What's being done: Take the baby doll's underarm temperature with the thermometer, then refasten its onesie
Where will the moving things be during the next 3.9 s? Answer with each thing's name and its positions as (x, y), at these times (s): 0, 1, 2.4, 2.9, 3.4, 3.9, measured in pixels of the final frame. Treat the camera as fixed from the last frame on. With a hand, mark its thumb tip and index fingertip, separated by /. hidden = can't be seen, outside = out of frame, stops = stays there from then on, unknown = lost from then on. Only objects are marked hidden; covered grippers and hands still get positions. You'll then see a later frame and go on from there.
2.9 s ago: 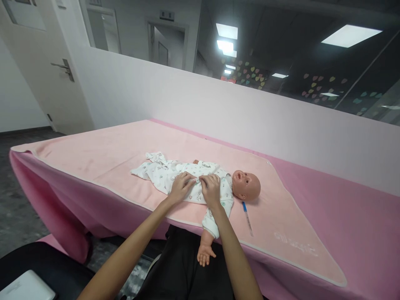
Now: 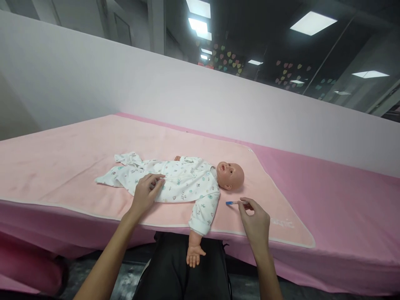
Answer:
glass thermometer with blue end: (239, 203) (241, 207) (265, 198) (256, 222) (295, 217) hidden
right hand: (241, 202)/(240, 201) (231, 197)/(230, 207) (249, 186)/(242, 195) (272, 196)/(253, 220) (252, 202)/(244, 198) unknown

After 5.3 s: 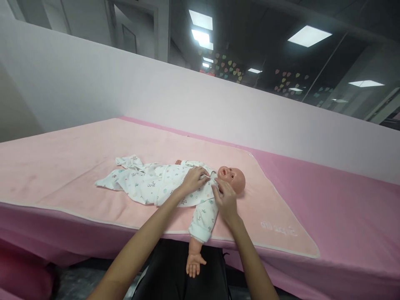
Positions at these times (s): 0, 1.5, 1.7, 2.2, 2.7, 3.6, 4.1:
left hand: (208, 177)/(209, 178) (195, 179)/(197, 175) (194, 181)/(195, 180) (195, 180)/(195, 180) (194, 178)/(196, 181) (177, 179)/(179, 180) (181, 183)/(181, 180)
right hand: (214, 186)/(213, 180) (214, 178)/(210, 170) (215, 180)/(208, 173) (198, 184)/(194, 178) (198, 181)/(195, 179) (201, 180)/(197, 182) (202, 180)/(198, 181)

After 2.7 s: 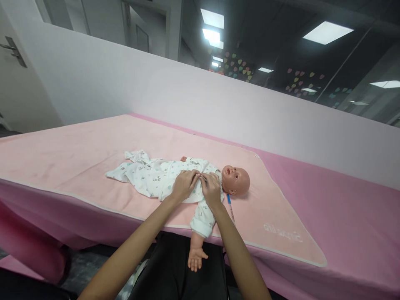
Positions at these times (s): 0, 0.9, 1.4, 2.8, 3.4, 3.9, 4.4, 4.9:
glass thermometer with blue end: (231, 209) (231, 209) (231, 209) (231, 209) (231, 209) (231, 209) (232, 209) (233, 191)
left hand: (199, 174)/(200, 178) (181, 174)/(183, 175) (185, 179)/(185, 176) (170, 178)/(175, 172) (211, 172)/(209, 177) (210, 174)/(208, 176) (208, 156)/(205, 162) (213, 152)/(210, 154)
right hand: (202, 178)/(199, 175) (205, 177)/(201, 179) (206, 177)/(202, 178) (209, 181)/(204, 179) (235, 217)/(238, 223) (233, 219)/(236, 222) (236, 221)/(235, 223) (243, 199)/(243, 199)

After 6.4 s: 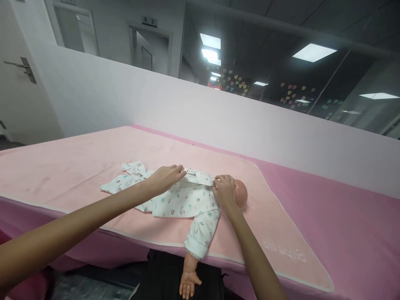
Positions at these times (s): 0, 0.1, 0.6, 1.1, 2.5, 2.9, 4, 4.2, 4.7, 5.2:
left hand: (168, 177)/(180, 178) (165, 182)/(176, 183) (155, 182)/(165, 184) (201, 173)/(201, 170) (201, 174)/(188, 176) (201, 175)/(190, 174) stops
right hand: (216, 185)/(212, 186) (216, 185)/(212, 186) (231, 180)/(230, 179) (239, 177)/(235, 180) (244, 178)/(239, 179) (241, 178)/(235, 180) (244, 177)/(240, 176) (241, 178)/(237, 178) stops

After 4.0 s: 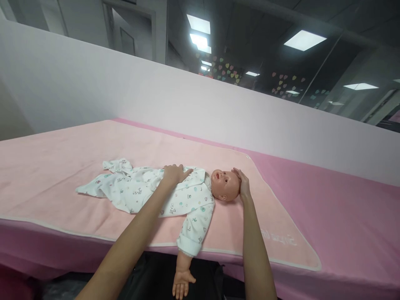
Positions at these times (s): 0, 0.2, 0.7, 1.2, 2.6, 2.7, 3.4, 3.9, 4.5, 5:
glass thermometer with blue end: hidden hidden hidden hidden hidden hidden (226, 161) (226, 191) (225, 219) (224, 217)
left hand: (193, 169)/(181, 170) (193, 170)/(181, 170) (193, 170)/(181, 170) (192, 169)/(183, 169) (195, 158)/(190, 166) (195, 158)/(189, 167) (204, 172)/(197, 177) (206, 176)/(204, 178) (203, 173)/(203, 176) (198, 168)/(200, 168)
right hand: (237, 170)/(233, 169) (234, 171)/(230, 171) (236, 170)/(230, 171) (235, 169)/(230, 171) (215, 170)/(213, 171) (209, 170)/(206, 171) (248, 168)/(244, 168) (248, 202)/(246, 199) (233, 232)/(233, 229) (202, 182)/(199, 177)

